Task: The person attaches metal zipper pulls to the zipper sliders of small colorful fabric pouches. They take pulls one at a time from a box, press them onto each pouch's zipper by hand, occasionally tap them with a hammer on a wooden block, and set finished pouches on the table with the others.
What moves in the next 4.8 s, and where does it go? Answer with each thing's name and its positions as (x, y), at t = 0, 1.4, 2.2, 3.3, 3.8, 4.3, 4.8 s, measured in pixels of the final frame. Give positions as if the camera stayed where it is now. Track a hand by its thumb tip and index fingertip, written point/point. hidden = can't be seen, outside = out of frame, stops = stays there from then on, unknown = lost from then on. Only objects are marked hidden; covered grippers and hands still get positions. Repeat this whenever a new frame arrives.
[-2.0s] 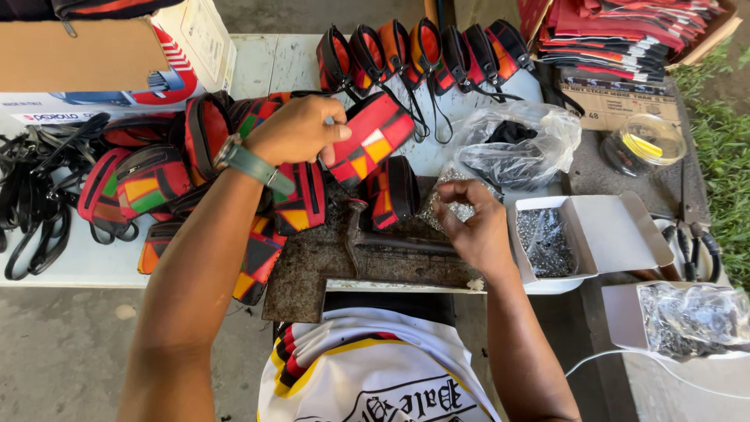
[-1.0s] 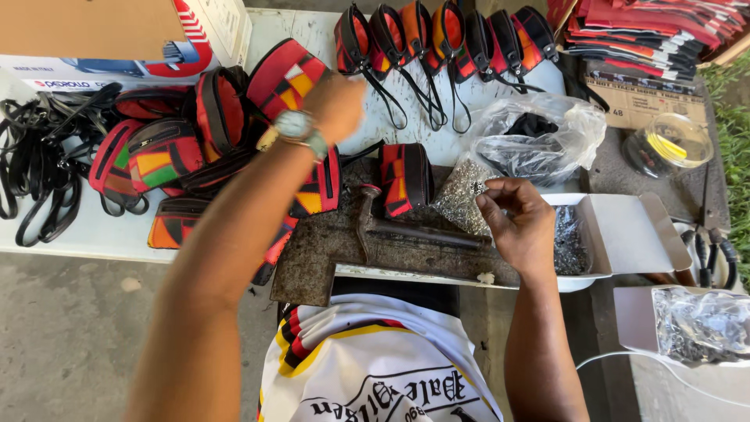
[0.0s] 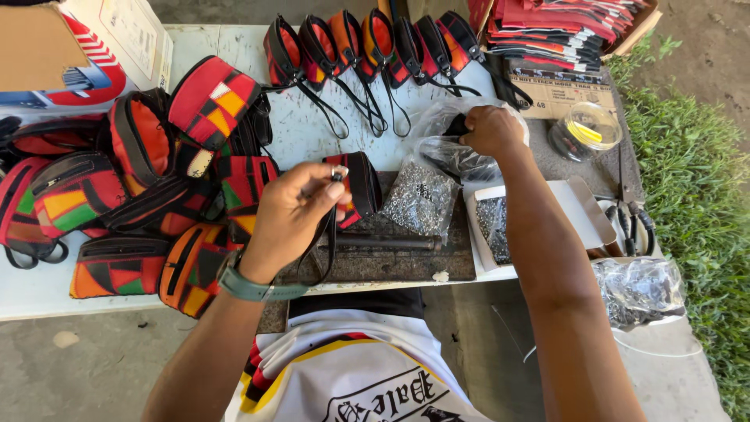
black wrist strap with metal ring: (326, 234) (341, 262) (350, 214) (375, 265) (363, 269) (365, 247) (374, 269)
small black leather tab: hidden (367, 220) (380, 225) (379, 265) (376, 266) (373, 268) (370, 269)
left hand: (340, 186)/(343, 175) (355, 210)/(350, 204) (350, 222)/(349, 202) (364, 277)/(369, 254) (358, 277)/(361, 260) (363, 257)/(363, 237) (373, 279)/(374, 259)
right hand: (458, 140)/(466, 122) (359, 234)/(370, 214) (391, 238)/(398, 231) (381, 269)/(393, 267) (367, 272)/(381, 268) (376, 262)/(377, 256) (382, 273)/(386, 267)

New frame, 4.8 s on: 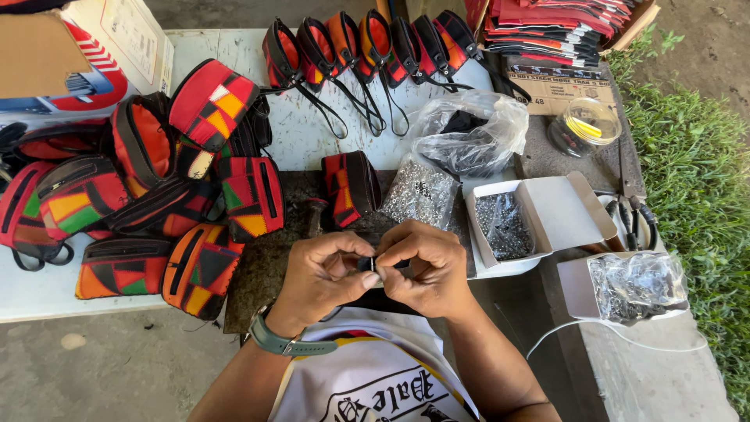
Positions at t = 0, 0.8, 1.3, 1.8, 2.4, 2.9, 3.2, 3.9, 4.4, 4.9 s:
red, orange and black patchwork pouch: (350, 186) (350, 186) (350, 186) (344, 177) (351, 210) (355, 193) (353, 202) (334, 214) (351, 198) (353, 194)
black wrist strap with metal ring: (370, 265) (370, 252) (399, 288) (424, 321) (408, 277) (398, 288) (398, 296) (332, 304) (357, 280) (366, 275)
small black leather tab: (367, 265) (369, 252) (376, 277) (434, 242) (379, 218) (367, 225) (363, 229) (324, 236) (347, 210) (349, 206)
left hand: (371, 275)/(371, 255) (366, 266)/(367, 242) (374, 286)/(374, 247) (384, 217)/(377, 225) (328, 207)/(323, 226) (354, 228)/(353, 228) (355, 235)/(356, 234) (327, 222)/(331, 215) (339, 198)/(348, 195) (342, 196)/(347, 192)
right hand: (379, 269)/(383, 263) (382, 264)/(390, 246) (379, 284)/(378, 265) (439, 248)/(427, 229) (397, 221)/(389, 216) (370, 231)/(379, 232) (368, 233)/(379, 234) (484, 208)/(485, 202) (500, 222)/(506, 224) (498, 227)/(506, 227)

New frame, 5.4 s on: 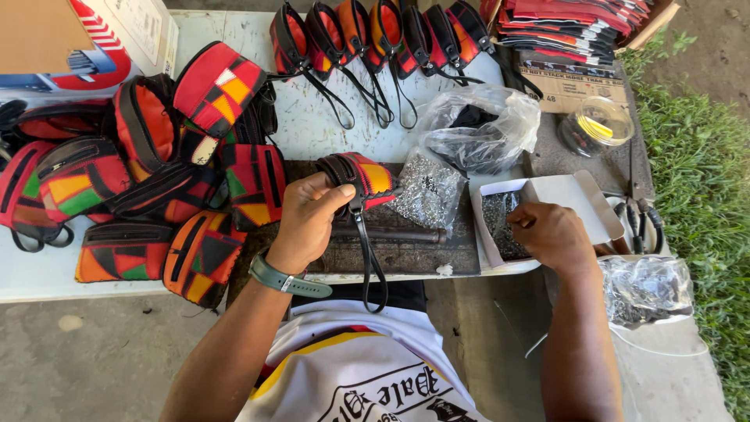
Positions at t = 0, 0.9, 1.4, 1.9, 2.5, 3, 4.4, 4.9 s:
red, orange and black patchwork pouch: (359, 182) (365, 157) (352, 153) (350, 184) (373, 215) (360, 224) (345, 238) (358, 235)
black wrist strap with metal ring: (370, 260) (395, 249) (400, 237) (407, 267) (403, 298) (395, 161) (334, 200) (365, 169)
small black leather tab: (354, 196) (382, 192) hidden hidden (364, 206) (355, 207) (331, 214) (346, 216)
left hand: (350, 189)/(360, 179) (381, 185)/(381, 190) (386, 201)/(386, 191) (389, 239)/(393, 225) (343, 198)/(346, 209) (351, 223)/(357, 209) (327, 218)/(327, 233) (341, 225)/(339, 234)
right hand: (517, 225)/(515, 218) (394, 194)/(403, 184) (400, 203)/(424, 187) (400, 229)/(401, 193) (388, 241)/(392, 196) (375, 185)/(381, 182) (355, 238)/(361, 229) (471, 217)/(476, 212)

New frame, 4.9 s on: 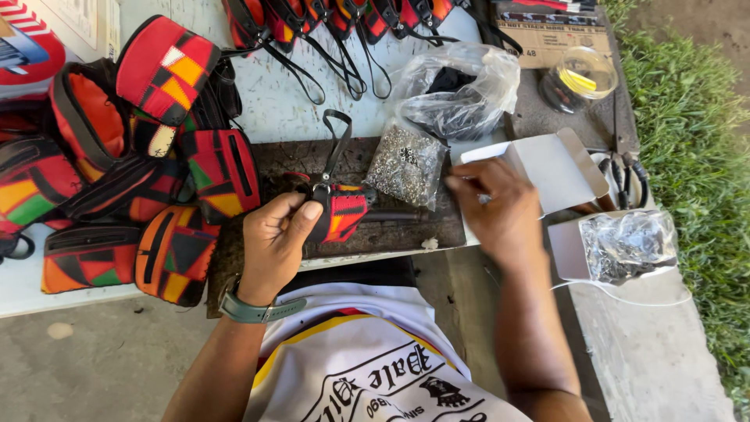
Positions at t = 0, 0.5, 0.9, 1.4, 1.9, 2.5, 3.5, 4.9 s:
red, orange and black patchwork pouch: (335, 215) (341, 212) (342, 216) (350, 179) (343, 170) (338, 175) (348, 234) (345, 298)
black wrist strap with metal ring: (335, 143) (327, 180) (328, 172) (328, 113) (308, 118) (309, 116) (374, 200) (382, 256)
small black leather tab: (320, 196) (326, 196) (325, 187) (335, 175) (355, 182) (363, 190) (338, 208) (357, 259)
red pouch with green and yellow patches: (221, 172) (221, 172) (221, 172) (221, 172) (221, 172) (221, 172) (221, 172) (223, 119)
left hand: (315, 205)/(315, 216) (321, 205)/(324, 211) (323, 191)/(321, 206) (332, 183)/(331, 187) (353, 198)/(347, 192) (356, 212)/(355, 198) (333, 226)/(335, 228) (268, 183)/(262, 175)
right hand: (452, 185)/(457, 179) (493, 192)/(491, 190) (494, 191)/(498, 185) (422, 202)/(440, 183) (372, 196)/(401, 180) (366, 203)/(402, 193) (363, 246)/(369, 199) (372, 319)/(375, 283)

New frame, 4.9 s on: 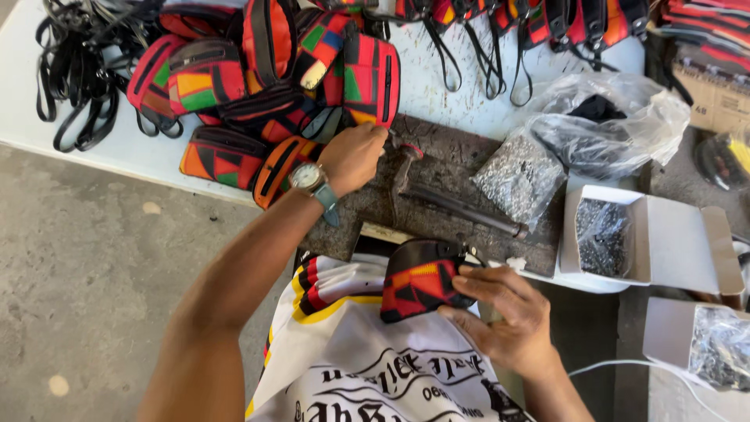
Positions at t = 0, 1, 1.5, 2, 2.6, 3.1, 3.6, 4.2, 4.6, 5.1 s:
red, orange and black patchwork pouch: (424, 281) (389, 286) (384, 291) (366, 302) (335, 289) (335, 281) (338, 284) (348, 286) (352, 284) (353, 281)
black wrist strap with metal ring: (475, 257) (443, 264) (438, 271) (424, 283) (393, 263) (402, 260) stops
small black leather tab: (449, 250) (421, 259) (416, 264) (401, 276) (361, 260) (360, 257) hidden hidden hidden hidden
metal hammer: (439, 202) (439, 202) (439, 202) (439, 202) (439, 202) (439, 202) (439, 202) (429, 212) (429, 176) (614, 263)
metal punch rod: hidden (280, 168) (274, 223) (268, 281) (267, 275) (312, 241) (334, 235) (354, 255) (361, 254) (363, 249)
red pouch with green and yellow patches: (370, 80) (385, 87) stops
left hand: (380, 151)/(377, 142) (284, 155)/(285, 155) (321, 217)/(295, 245) (292, 247)/(298, 244) (274, 259)/(281, 241) (322, 248)/(323, 233) (344, 250)/(342, 237) (355, 266)/(358, 253) stops
right hand: (441, 311)/(459, 279) (408, 316)/(426, 289) (403, 322)/(420, 296) (393, 330)/(404, 303) (367, 313)/(372, 287) (364, 306)/(363, 286) (365, 312)/(363, 293) (425, 232)/(433, 207) (432, 204)/(442, 187) (522, 299)/(529, 266)

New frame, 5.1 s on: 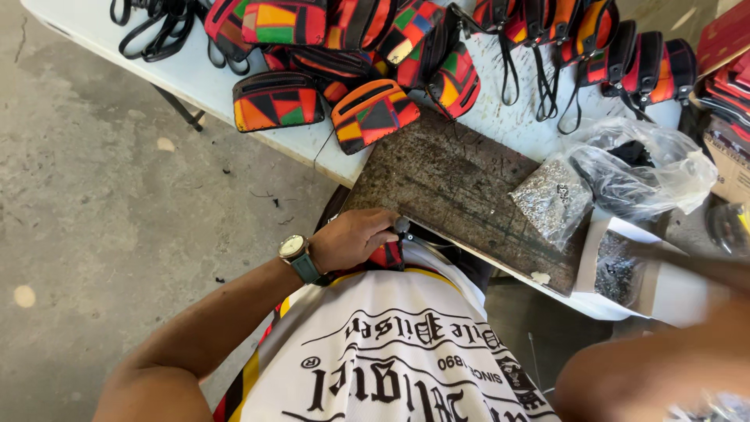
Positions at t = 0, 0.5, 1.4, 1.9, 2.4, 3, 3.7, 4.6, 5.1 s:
red, orange and black patchwork pouch: (384, 253) (384, 249) (398, 264) (393, 261) (362, 253) (324, 219) (337, 222) (339, 224) (346, 232)
black wrist strap with metal ring: (434, 247) (434, 244) (431, 245) (376, 205) (323, 200) (319, 156) (326, 155) (325, 152) (324, 148)
small black leather tab: hidden hidden hidden (395, 237) (387, 232) (345, 212) (350, 218) (351, 222) hidden
metal hammer: (686, 264) (500, 171) (497, 190) stops
metal punch rod: (401, 225) (387, 211) (400, 240) (379, 239) (343, 226) (290, 231) (311, 228) (322, 191) (345, 194)
left hand: (393, 241)/(395, 229) (390, 225)/(390, 216) (408, 246)/(402, 233) (386, 242)/(383, 232) (357, 233)/(354, 219) (318, 238)/(312, 203) (332, 228)/(316, 230) (321, 192)/(327, 182) (353, 213)/(354, 206)
right hand: (584, 285)/(592, 260) (505, 194)/(509, 165) (406, 287)/(411, 258) (387, 287)/(405, 263) (367, 280)/(379, 248) (336, 271)/(337, 228) (339, 274)/(334, 231) (339, 260)/(314, 217) (342, 260)/(318, 227)

